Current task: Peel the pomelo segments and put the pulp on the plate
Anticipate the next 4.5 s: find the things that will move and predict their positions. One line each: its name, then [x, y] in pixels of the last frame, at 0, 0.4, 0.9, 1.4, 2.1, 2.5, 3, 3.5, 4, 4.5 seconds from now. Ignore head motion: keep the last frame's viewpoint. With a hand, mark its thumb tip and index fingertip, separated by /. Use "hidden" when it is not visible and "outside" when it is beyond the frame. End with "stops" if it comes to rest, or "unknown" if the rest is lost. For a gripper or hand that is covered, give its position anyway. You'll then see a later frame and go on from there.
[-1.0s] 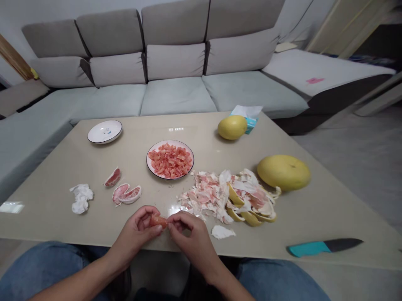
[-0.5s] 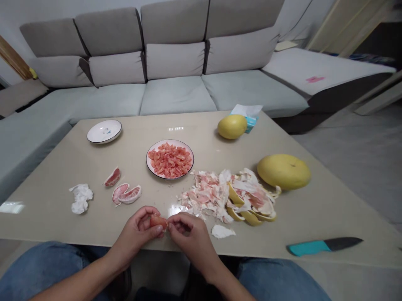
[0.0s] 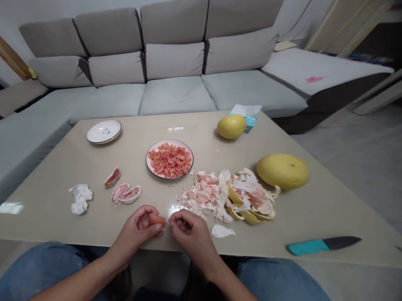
left hand: [163, 225]/[158, 216] [163, 227]/[157, 217] [159, 220]/[155, 209] [163, 223]/[156, 211] [162, 225]/[158, 217] [161, 225]/[160, 218] [165, 227]/[162, 219] [165, 230]/[161, 221] [161, 226]/[165, 206] [164, 229]/[162, 208]
right hand: [172, 222]/[167, 225] [169, 224]/[164, 225] [177, 215]/[172, 215] [169, 221]/[164, 223] [169, 221]/[164, 222] [169, 223]/[163, 222] [171, 225]/[165, 227] [170, 230]/[165, 229] [168, 228]/[168, 229] [166, 234]/[160, 232]

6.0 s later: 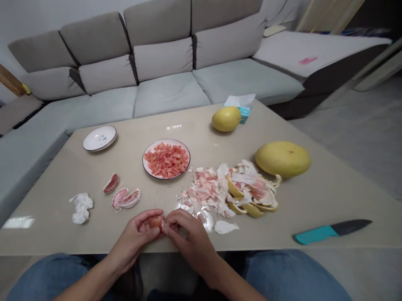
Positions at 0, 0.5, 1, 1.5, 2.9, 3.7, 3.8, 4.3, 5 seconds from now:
pink pomelo segment: [156, 222] [158, 230] [157, 228] [159, 227] [162, 235] [161, 233] [161, 234] [159, 228] [161, 229]
left hand: [160, 228]/[162, 213] [158, 230]/[161, 223] [156, 225]/[163, 218] [162, 231]/[159, 212] [163, 236]/[167, 233] [162, 237]/[165, 230] [162, 237]/[165, 229] [161, 231]/[161, 226] [162, 233]/[163, 226]
right hand: [165, 227]/[165, 232] [172, 224]/[171, 234] [198, 204]/[190, 202] [180, 217]/[176, 211] [173, 236]/[168, 240] [175, 236]/[167, 236] [174, 236]/[167, 236] [179, 230]/[173, 233] [181, 219]/[173, 221]

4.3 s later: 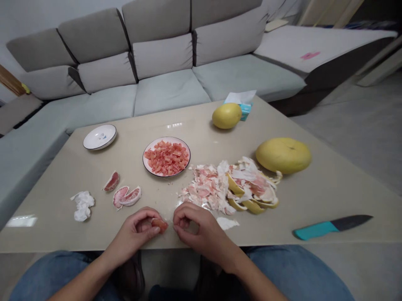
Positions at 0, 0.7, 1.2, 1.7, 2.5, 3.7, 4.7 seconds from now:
pink pomelo segment: [160, 225] [162, 226] [163, 230] [164, 233] [165, 233] [157, 220] [159, 222]
left hand: [162, 228]/[162, 222] [162, 230]/[164, 223] [164, 233]/[168, 228] [165, 235]/[170, 230] [165, 235]/[168, 228] [156, 221]/[156, 216] [158, 222]/[158, 216]
right hand: [180, 226]/[174, 229] [181, 216]/[173, 217] [174, 230]/[169, 233] [173, 232]/[169, 236] [174, 231]/[169, 234] [196, 200]/[190, 198] [171, 221]/[169, 211]

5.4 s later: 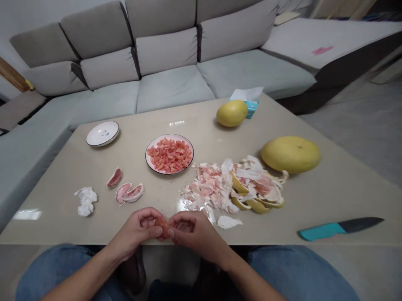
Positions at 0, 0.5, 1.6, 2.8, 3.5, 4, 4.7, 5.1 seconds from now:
pink pomelo segment: [163, 228] [160, 228] [154, 221] [157, 219] [156, 224] [153, 217] [135, 216] [146, 217]
left hand: [165, 229]/[164, 224] [159, 228]/[162, 224] [166, 223]/[165, 219] [164, 218]/[162, 216] [167, 222]/[167, 222] [161, 213]/[164, 206] [149, 214]/[149, 211] [161, 220]/[159, 214]
right hand: [165, 232]/[167, 233] [175, 218]/[175, 232] [167, 226]/[166, 224] [170, 217]/[171, 217] [171, 225]/[170, 223] [178, 201]/[178, 198] [162, 212]/[157, 213] [166, 218]/[161, 219]

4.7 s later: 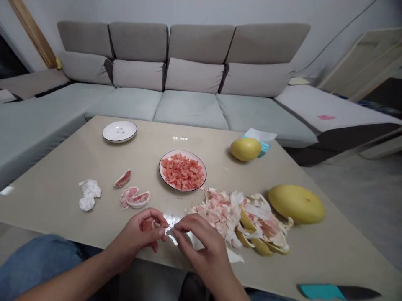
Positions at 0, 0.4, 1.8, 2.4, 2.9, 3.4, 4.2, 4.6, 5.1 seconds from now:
pink pomelo segment: [151, 226] [161, 230] [160, 235] [164, 234] [164, 183] [165, 191] [168, 210] [179, 220] [186, 222]
left hand: [168, 228]/[164, 224] [178, 238]/[173, 230] [177, 240]/[172, 235] [172, 231]/[171, 231] [181, 176]/[176, 175] unknown
right hand: [180, 229]/[176, 230] [182, 236]/[178, 237] [178, 238]/[175, 246] [213, 217]/[207, 218] [226, 217]/[216, 217] [225, 207]/[216, 208] [183, 216]/[177, 210] [189, 221]/[182, 218] [195, 224]/[191, 228]

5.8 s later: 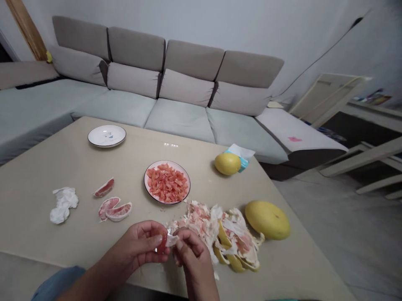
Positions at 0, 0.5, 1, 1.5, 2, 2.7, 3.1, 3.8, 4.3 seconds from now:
pink pomelo segment: [161, 242] [159, 237] [154, 224] [159, 228] [161, 228] [165, 238] [163, 236] [151, 218] [159, 227]
left hand: [165, 237]/[165, 238] [161, 230]/[161, 231] [154, 219]/[155, 216] [162, 230]/[161, 211] [164, 231]/[162, 220] [167, 240]/[165, 229] [164, 236]/[167, 232] [154, 220]/[153, 213] [162, 231]/[161, 223]
right hand: [176, 237]/[175, 245] [172, 243]/[174, 251] [177, 237]/[175, 239] [196, 230]/[191, 226] [188, 228]/[186, 219] [171, 236]/[167, 240] [177, 236]/[169, 243] [179, 192]/[175, 187] [161, 227]/[158, 226]

